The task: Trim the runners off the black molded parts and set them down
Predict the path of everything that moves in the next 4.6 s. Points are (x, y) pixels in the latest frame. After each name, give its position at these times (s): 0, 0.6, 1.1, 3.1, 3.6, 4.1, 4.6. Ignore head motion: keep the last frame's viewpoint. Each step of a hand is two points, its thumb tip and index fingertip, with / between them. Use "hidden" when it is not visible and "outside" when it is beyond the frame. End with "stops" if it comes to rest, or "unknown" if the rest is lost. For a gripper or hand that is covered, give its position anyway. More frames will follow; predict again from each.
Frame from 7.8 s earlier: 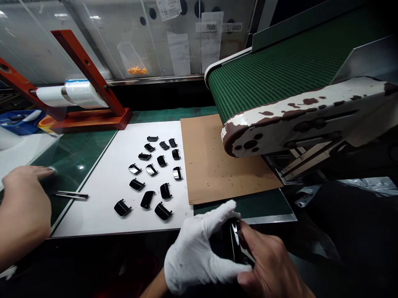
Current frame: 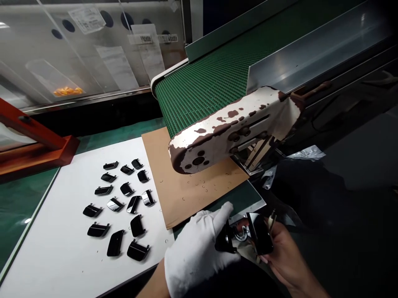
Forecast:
glossy black molded part: (225, 238) (226, 252) (239, 251) (206, 264) (215, 249) (219, 259) (225, 250)
glossy black molded part: (260, 233) (266, 247) (274, 244) (185, 203) stops
curved black plastic runner: (241, 234) (246, 249) (256, 246) (221, 253) (227, 240) (233, 249) (235, 247)
white-handled trimming knife: (271, 223) (259, 217) hidden hidden (255, 244) (253, 248) (252, 243)
left hand: (243, 257)/(236, 206) (258, 277)/(222, 214) (270, 282)/(240, 222) (237, 292)/(213, 226) (225, 265)/(213, 220) (235, 271)/(218, 231) (229, 261)/(228, 228)
right hand: (253, 238)/(244, 238) (251, 238)/(244, 246) (252, 245)/(247, 248) unknown

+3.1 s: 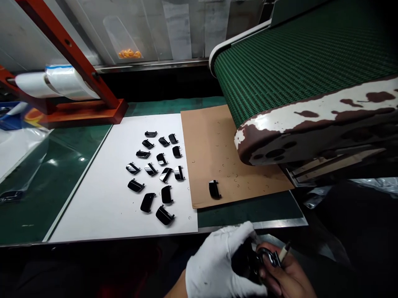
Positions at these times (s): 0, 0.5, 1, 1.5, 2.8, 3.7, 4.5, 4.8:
glossy black molded part: (243, 260) (245, 246) (246, 256) (255, 251) (282, 280) (265, 262) (287, 294) (287, 294)
curved black plastic runner: (264, 258) (260, 243) (265, 254) (269, 254) hidden hidden hidden hidden
white-handled trimming knife: hidden (296, 262) (295, 266) (293, 260) (293, 258) (368, 251) (297, 272) (298, 272)
left hand: outside/(259, 226) (252, 265)/(252, 218) (261, 276)/(252, 230) (256, 263)/(265, 232) outside/(311, 268) outside/(267, 227) outside/(290, 245) outside/(289, 242)

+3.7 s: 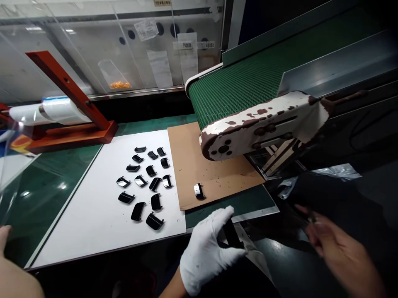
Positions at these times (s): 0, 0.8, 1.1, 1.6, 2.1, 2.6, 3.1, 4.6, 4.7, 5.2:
glossy black molded part: (232, 235) (239, 246) (240, 246) (240, 244) (237, 242) (237, 241) (237, 242) (228, 231) (228, 229) (228, 224)
white-handled trimming knife: (311, 219) (249, 234) (248, 232) (249, 232) (246, 232) (246, 228) (246, 230) (271, 237) (275, 234) (279, 245)
left hand: (251, 257)/(234, 210) (265, 279)/(243, 214) (265, 278)/(243, 212) (264, 272)/(243, 211) (266, 268)/(245, 215) (264, 266)/(244, 210) (266, 267)/(245, 213) (249, 265)/(229, 202) (249, 258)/(229, 200) (245, 243)/(230, 196)
right hand: (309, 220)/(300, 209) (245, 291)/(244, 241) (248, 290)/(243, 241) (246, 284)/(242, 240) (246, 280)/(236, 236) (244, 279)/(241, 237) (244, 279)/(243, 239) (258, 241)/(253, 241) (254, 243)/(252, 228) (247, 232)/(246, 228)

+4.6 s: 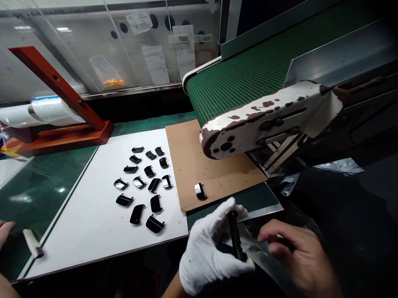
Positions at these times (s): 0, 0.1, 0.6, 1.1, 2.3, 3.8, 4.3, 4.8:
glossy black molded part: (235, 235) (234, 233) (234, 226) (241, 220) (232, 227) hidden (117, 205) (117, 205)
glossy black molded part: (200, 191) (200, 191) (200, 191) (200, 191) (200, 191) (200, 191) (199, 194) (218, 211)
white-handled trimming knife: (282, 240) (286, 237) (290, 249) (285, 241) (279, 275) hidden hidden (250, 227)
left hand: (260, 272)/(234, 202) (259, 264)/(234, 201) (252, 247)/(234, 196) unknown
right hand: (268, 246)/(261, 244) (264, 248)/(259, 230) (255, 234)/(253, 230) (256, 231)/(252, 230) (253, 251)/(243, 246) unknown

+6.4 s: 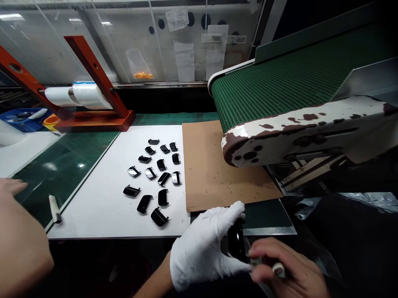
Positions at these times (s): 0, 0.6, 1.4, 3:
glossy black molded part: (236, 239) (237, 244) (239, 248) (236, 236)
white-handled trimming knife: (271, 265) (265, 248) (252, 237) (261, 254)
left hand: (257, 279)/(247, 204) (268, 294)/(242, 203) (265, 293)/(246, 206) (267, 287)/(236, 195)
right hand: (273, 276)/(250, 247) outside/(269, 266) outside/(256, 256) (244, 291)/(260, 267)

